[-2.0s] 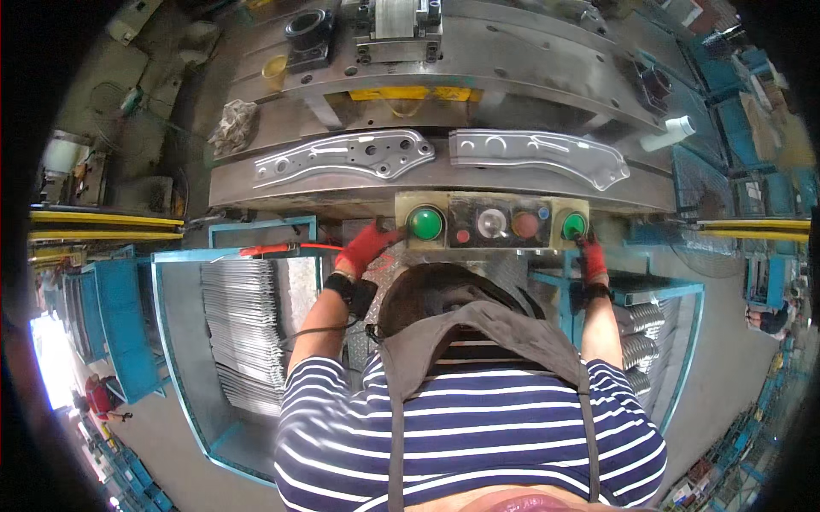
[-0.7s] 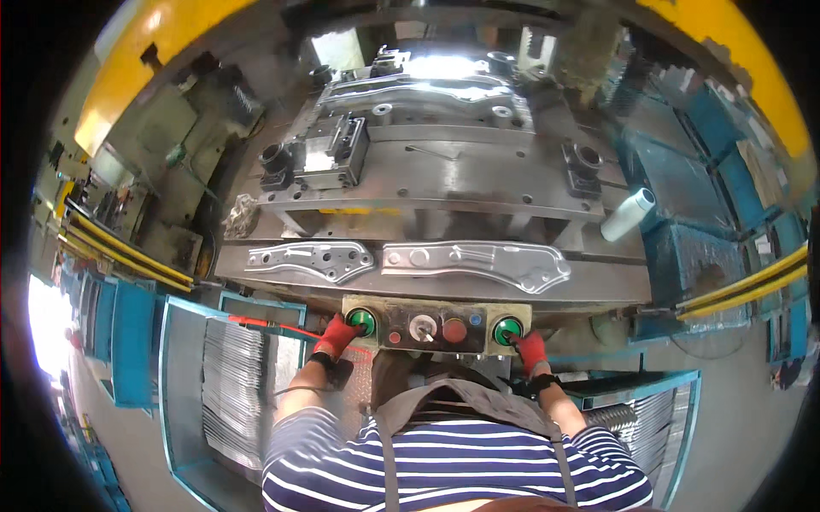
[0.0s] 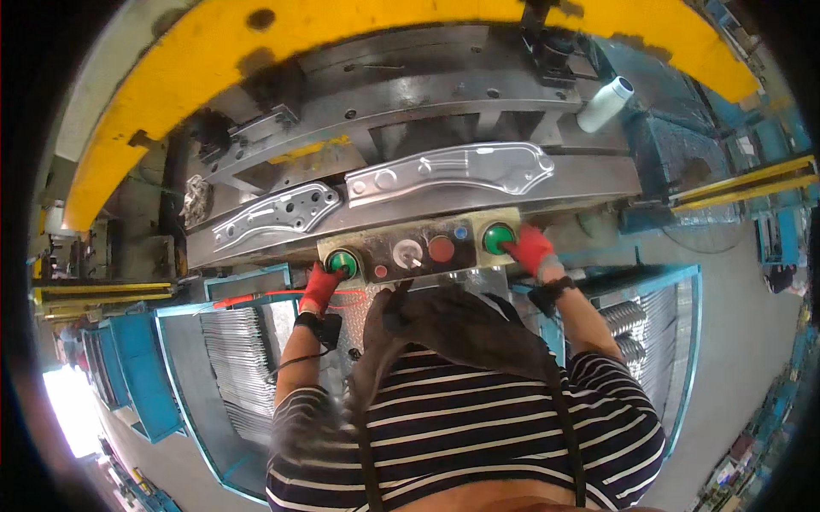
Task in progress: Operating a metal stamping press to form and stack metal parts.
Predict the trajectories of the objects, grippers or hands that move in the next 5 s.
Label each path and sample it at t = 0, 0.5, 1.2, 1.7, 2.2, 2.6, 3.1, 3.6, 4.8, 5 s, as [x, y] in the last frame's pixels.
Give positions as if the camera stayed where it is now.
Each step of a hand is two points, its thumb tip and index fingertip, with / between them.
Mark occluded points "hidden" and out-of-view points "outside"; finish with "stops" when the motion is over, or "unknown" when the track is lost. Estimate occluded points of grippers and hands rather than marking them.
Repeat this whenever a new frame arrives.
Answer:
stamped silver metal bracket: [354, 2] [354, 2] [354, 2] [354, 2] [354, 2] [354, 2] [354, 2] [359, 4] [266, 216] [281, 214]
stamped silver metal bracket: [454, 168] [450, 169] [503, 77] [489, 71] [502, 67] [498, 61] [493, 70] [504, 82] [535, 64] [549, 46]
left hand: [342, 270]/[329, 257] [345, 269]/[325, 259] [513, 178]/[482, 75] [504, 182]/[469, 102] [501, 167]/[471, 85] [534, 145]/[483, 82] [537, 161]/[494, 98] [343, 15]/outside [247, 221]/[251, 190] [259, 224]/[262, 194]
right hand: [504, 242]/[519, 232] [465, 188]/[439, 150] [488, 30]/[470, 23] [479, 26]/[469, 26] [488, 30]/[475, 40] [488, 31]/[477, 20] [487, 25]/[477, 24] [488, 41]/[479, 45] [517, 39]/[500, 38] [514, 48]/[515, 30]

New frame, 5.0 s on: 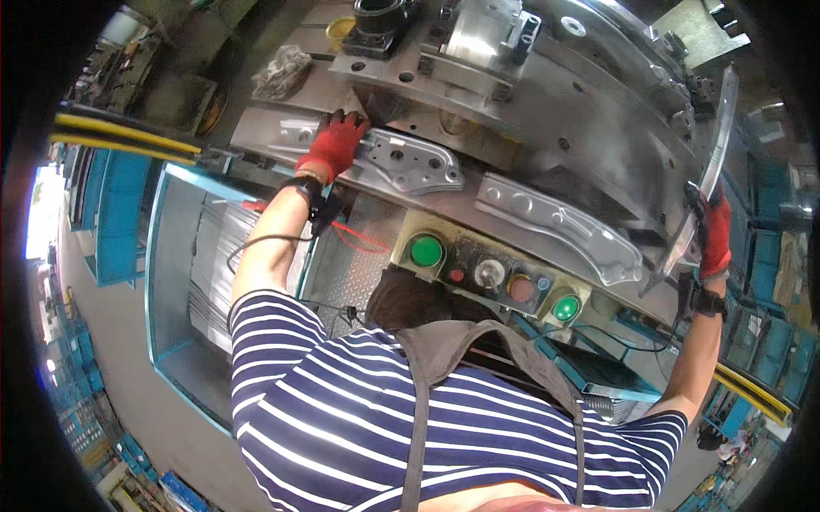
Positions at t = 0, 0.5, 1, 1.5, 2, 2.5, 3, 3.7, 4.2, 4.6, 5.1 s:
stamped silver metal bracket: [372, 151] [369, 145] [366, 147] [388, 153] stops
stamped silver metal bracket: [705, 189] [600, 9] [567, 4] [581, 16] stops
stamped silver metal bracket: [564, 223] [564, 223] [564, 223] [564, 223] [564, 223] [564, 223] [564, 223] [570, 226] [646, 225] [686, 210] [681, 206]
left hand: [343, 149]/[364, 119] [350, 164]/[349, 114] [348, 185]/[335, 145] [383, 244]/[373, 218] [410, 245]/[408, 220] [409, 243]/[395, 217] [405, 239]/[396, 216] [414, 254]/[397, 224] [552, 325]/[593, 255] [652, 307]/[669, 224] [632, 291]/[663, 228]
right hand: [696, 190]/[703, 172] [634, 47]/[629, 12] [607, 38]/[591, 11] [642, 101]/[653, 63] [556, 312]/[566, 302] [551, 301]/[563, 297] [552, 301]/[562, 299] [569, 242]/[570, 201] [637, 247]/[659, 214] [704, 177]/[695, 161] [692, 182]/[680, 175]

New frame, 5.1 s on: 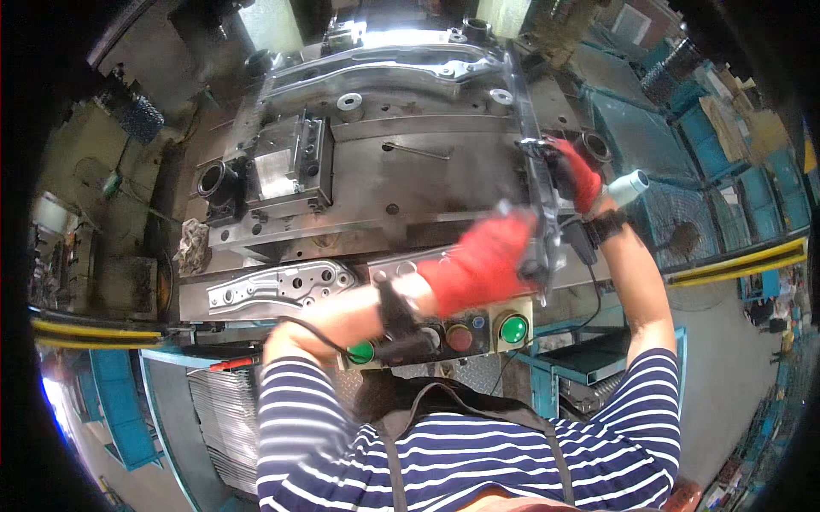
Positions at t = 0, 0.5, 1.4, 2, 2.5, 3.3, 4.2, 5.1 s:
stamped silver metal bracket: [384, 70] [385, 72] [276, 288] [291, 285] [290, 292] [290, 278] stops
stamped silver metal bracket: [538, 179] [531, 175] [547, 172] [482, 73] [355, 69] [397, 63] stops
left hand: [534, 291]/[530, 214] [370, 69]/[381, 39] [253, 303]/[255, 267] [274, 294]/[263, 262] [280, 304]/[263, 267] [350, 354]/[342, 341] [375, 314]/[370, 308] [351, 346]/[331, 336]
right hand: [538, 149]/[524, 151] [531, 161]/[518, 146] [556, 144]/[535, 136] [496, 108]/[481, 63] [396, 75]/[375, 60] [571, 281]/[581, 266] [496, 318]/[507, 317] [524, 315]/[535, 292]

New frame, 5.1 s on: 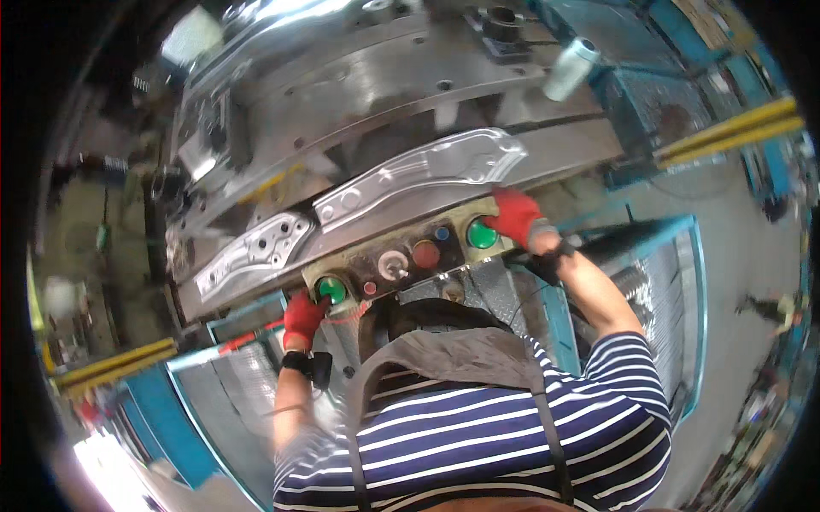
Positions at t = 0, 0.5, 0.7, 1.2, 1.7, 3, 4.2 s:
stamped silver metal bracket: [288, 19] [288, 19] [288, 19] [288, 19] [288, 19] [186, 216] hidden
stamped silver metal bracket: [423, 172] [410, 181] [394, 186] [426, 65] [440, 74] [395, 68] [392, 61]
left hand: [329, 300]/[311, 297] [359, 287]/[346, 274] [401, 293]/[392, 255] [471, 145]/[429, 84] [441, 156]/[428, 92] [169, 251]/[154, 227] [238, 261]/[225, 247]
right hand: [487, 218]/[493, 191] [416, 190]/[378, 170] [412, 203]/[374, 168] [412, 33]/[389, 37] [435, 59]/[423, 38] [409, 63]/[397, 47] [382, 47]/[372, 38]

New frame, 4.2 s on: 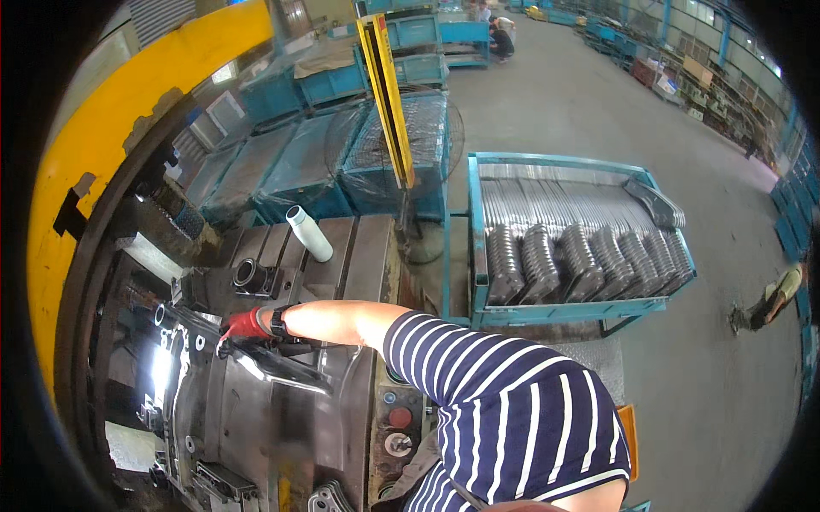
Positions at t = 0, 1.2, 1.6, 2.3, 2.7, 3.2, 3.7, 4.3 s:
stamped silver metal bracket: [243, 352] [168, 400] [180, 428] [181, 402] stops
left hand: outside outside outside outside [411, 498]/[401, 500] [389, 475]/[378, 479] [391, 477]/[382, 484] [405, 501]/outside
right hand: [230, 351]/[220, 352] [187, 389]/[166, 392] [187, 404]/[174, 410] [300, 315]/[279, 296] [408, 368]/[400, 356] [402, 374]/[397, 353] [401, 371]/[399, 356] [368, 365]/[340, 350]

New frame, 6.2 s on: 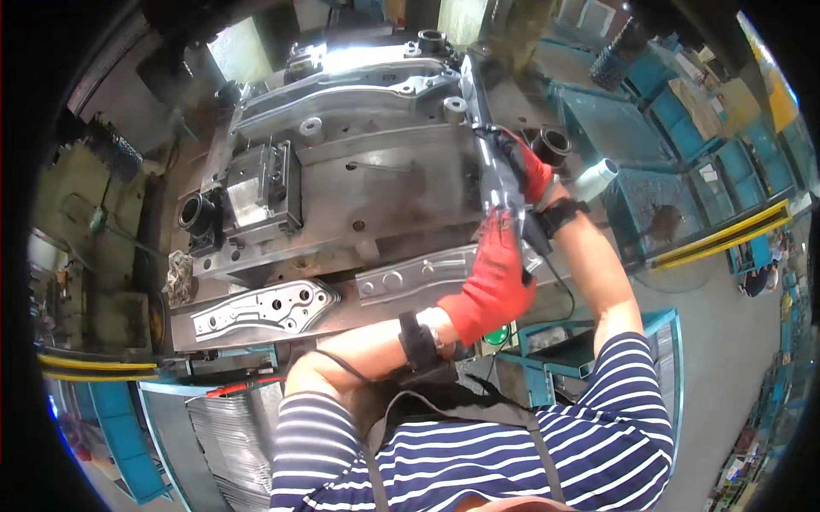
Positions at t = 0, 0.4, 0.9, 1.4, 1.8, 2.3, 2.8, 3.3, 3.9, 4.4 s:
stamped silver metal bracket: [346, 93] [346, 93] [363, 76] [332, 84] [245, 274] [252, 313] [259, 312] stops
stamped silver metal bracket: [495, 166] [496, 169] [431, 157] [435, 158] [468, 167] [518, 163] [475, 128] [333, 88] [353, 92] [353, 92]
left hand: [532, 270]/[501, 205] [517, 266]/[505, 187] [320, 102]/[339, 62] [299, 88]/[316, 51] [202, 293]/[189, 261] [236, 322]/[235, 284] [250, 334]/[231, 295] [246, 351]/[212, 326] [322, 371]/[304, 356] [335, 360]/[331, 348]
right hand: [494, 135]/[475, 128] [492, 142]/[478, 142] [449, 136]/[442, 122] [454, 138]/[449, 119] [492, 178]/[487, 144] [515, 130]/[498, 123] [434, 120]/[436, 93] [351, 98]/[332, 84] [475, 180]/[479, 140] [490, 322]/[494, 315]

